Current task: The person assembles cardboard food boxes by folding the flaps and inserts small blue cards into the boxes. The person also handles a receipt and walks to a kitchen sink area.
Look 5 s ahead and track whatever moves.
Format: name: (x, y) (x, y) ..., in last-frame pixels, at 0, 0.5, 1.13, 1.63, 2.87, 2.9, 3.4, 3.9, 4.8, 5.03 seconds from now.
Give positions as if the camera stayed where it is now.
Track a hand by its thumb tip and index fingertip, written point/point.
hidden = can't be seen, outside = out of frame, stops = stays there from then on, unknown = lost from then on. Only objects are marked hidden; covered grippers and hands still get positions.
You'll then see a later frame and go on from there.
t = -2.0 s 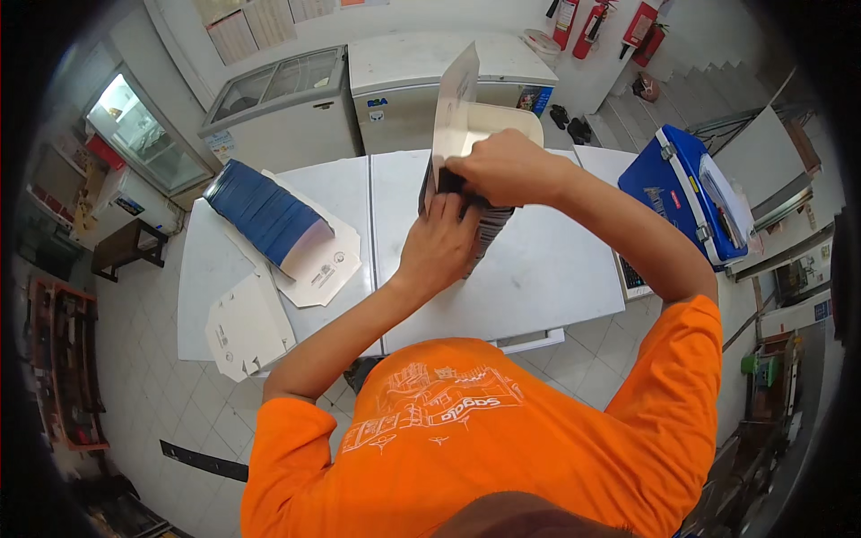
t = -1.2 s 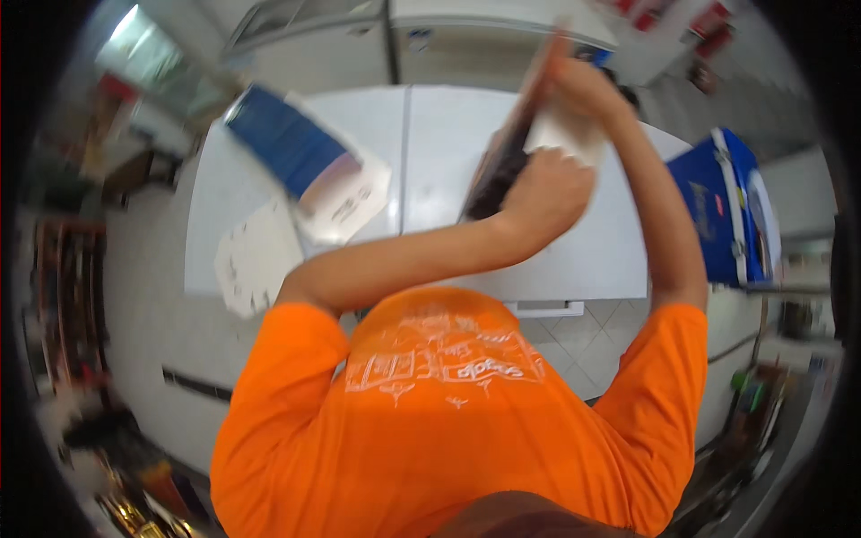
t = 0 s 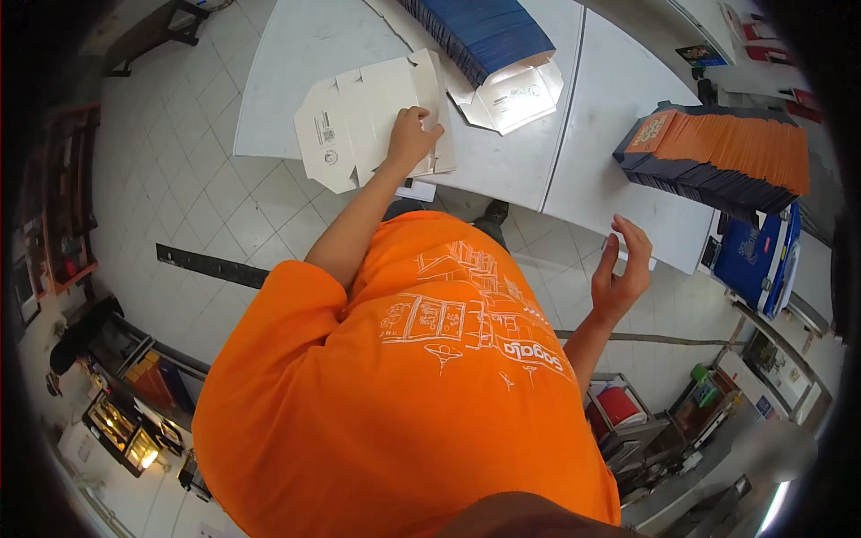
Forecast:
blue and orange cardboard food box: (369, 121) (326, 95) (342, 132) (333, 69) (516, 239) (525, 243) (688, 257) (679, 275) (662, 312) (670, 266)
left hand: (440, 122)/(425, 110) (381, 138)/(378, 139) (348, 90)/(373, 87) (365, 61)/(395, 53) (479, 242)/(495, 219) (485, 246)/(500, 220) (602, 228)/(615, 163) (604, 259)/(615, 259) (621, 277)/(614, 276) (633, 211)/(632, 209)
right hand: (613, 234)/(619, 217) (467, 179)/(473, 147) (437, 187)/(411, 163) (439, 134)/(425, 96) (493, 227)/(491, 206) (500, 234)/(498, 213) (635, 253)/(651, 245) (639, 271)/(641, 257) (639, 271)/(641, 262) (641, 263)/(658, 251)

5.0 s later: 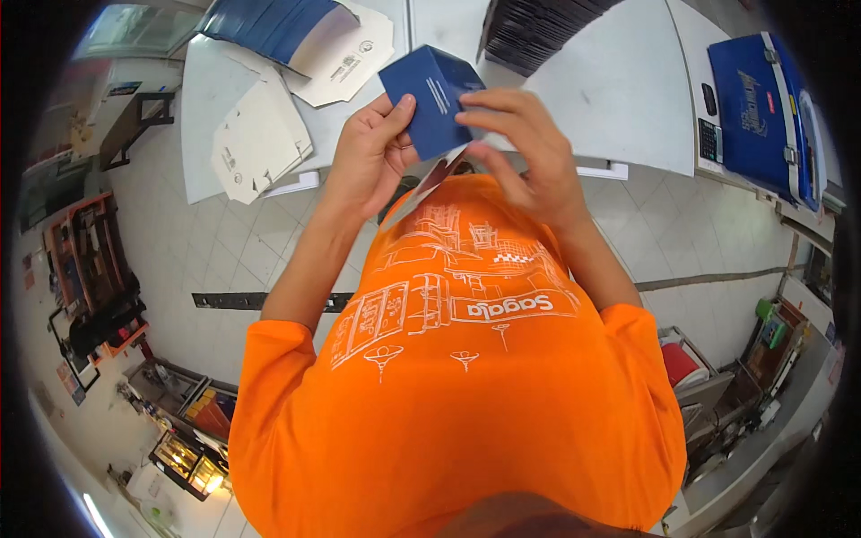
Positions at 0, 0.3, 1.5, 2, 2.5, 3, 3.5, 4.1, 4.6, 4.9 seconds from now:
blue and orange cardboard food box: (433, 114) (402, 95) hidden outside outside outside hidden hidden hidden hidden
blue and orange cardboard food box: (260, 137) (260, 137) (260, 137) (260, 137) (260, 137) (260, 137) (259, 140) (239, 143) (142, 152) (128, 181)
left hand: (406, 89)/(432, 89) (389, 92)/(416, 85) (667, 8)/outside outside (570, 4)/outside (418, 94)/(416, 82) (313, 84)/(289, 86) (261, 102)/(268, 105) (229, 156)/(227, 152) (177, 152)/(192, 122)
right hand: (473, 145)/(468, 113) (438, 141)/(439, 85) unknown

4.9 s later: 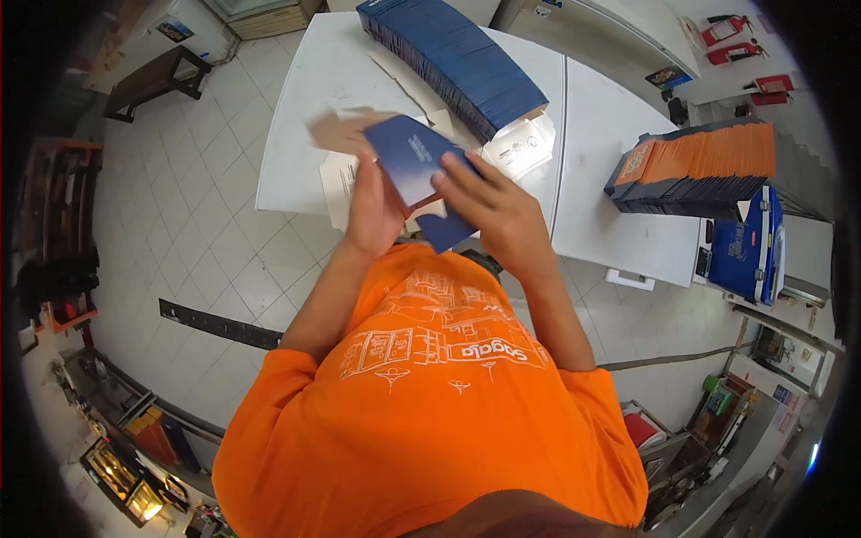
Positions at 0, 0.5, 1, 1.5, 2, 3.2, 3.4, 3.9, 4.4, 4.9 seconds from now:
blue and orange cardboard food box: (414, 164) (424, 86) (439, 108) (536, 259) (636, 379) (730, 406) (728, 403) (753, 393) (758, 383) (767, 382)
left hand: (416, 161)/(428, 134) (427, 108)/(448, 103) (447, 132)/(457, 130) (474, 287)/(482, 277) (572, 357)/(575, 354) (708, 380)/(717, 375) (714, 382)/(717, 383) (731, 371)/(730, 371) (743, 376)/(738, 377) (754, 373)/(751, 374)
right hand: (473, 201)/(449, 169) (475, 176)/(478, 133) (456, 154)/(473, 134) (495, 287)/(487, 265) (586, 360)/(590, 353) (696, 412)/(694, 409) (691, 415)/(692, 407) (738, 382)/(739, 382) (745, 379)/(746, 378) (756, 374)/(756, 373)

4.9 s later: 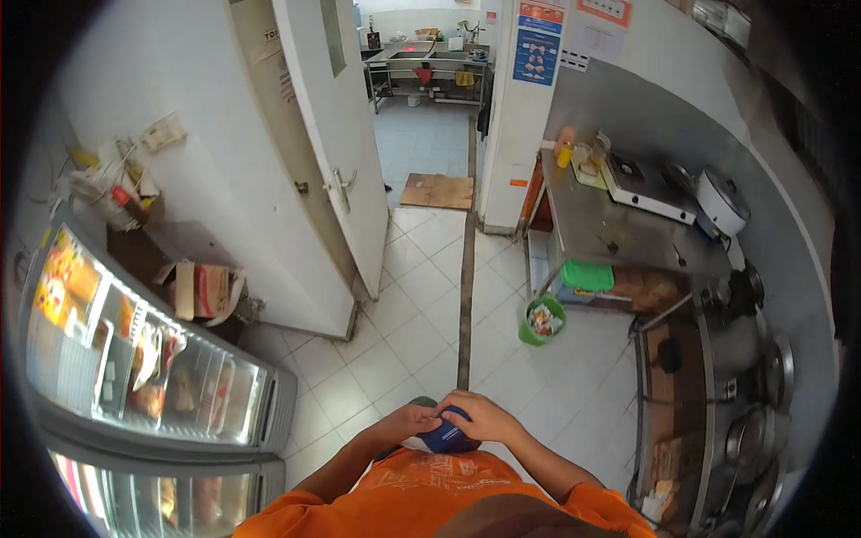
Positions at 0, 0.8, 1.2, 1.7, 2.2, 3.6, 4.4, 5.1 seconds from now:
blue and orange cardboard food box: (448, 430) (434, 137) (423, 104) (412, 73) (389, 67) hidden hidden (378, 97)
clear plastic pitcher: hidden hidden hidden (448, 36) (448, 36) (448, 36) (454, 40) (409, 42)
left hand: (440, 417)/(450, 419) (440, 136)/(445, 140) (419, 100)/(425, 101) (417, 73)/(422, 74) (397, 67)/(397, 68) (365, 107)/(363, 111) (373, 92)/(369, 96) (381, 95)/(377, 99)
right hand: (444, 413)/(439, 405) (450, 148)/(452, 125) (436, 108)/(430, 98) (422, 77)/(421, 72) (400, 67)/(398, 62) (440, 36)/(440, 36) (456, 33)/(458, 33) (417, 41)/(416, 40)

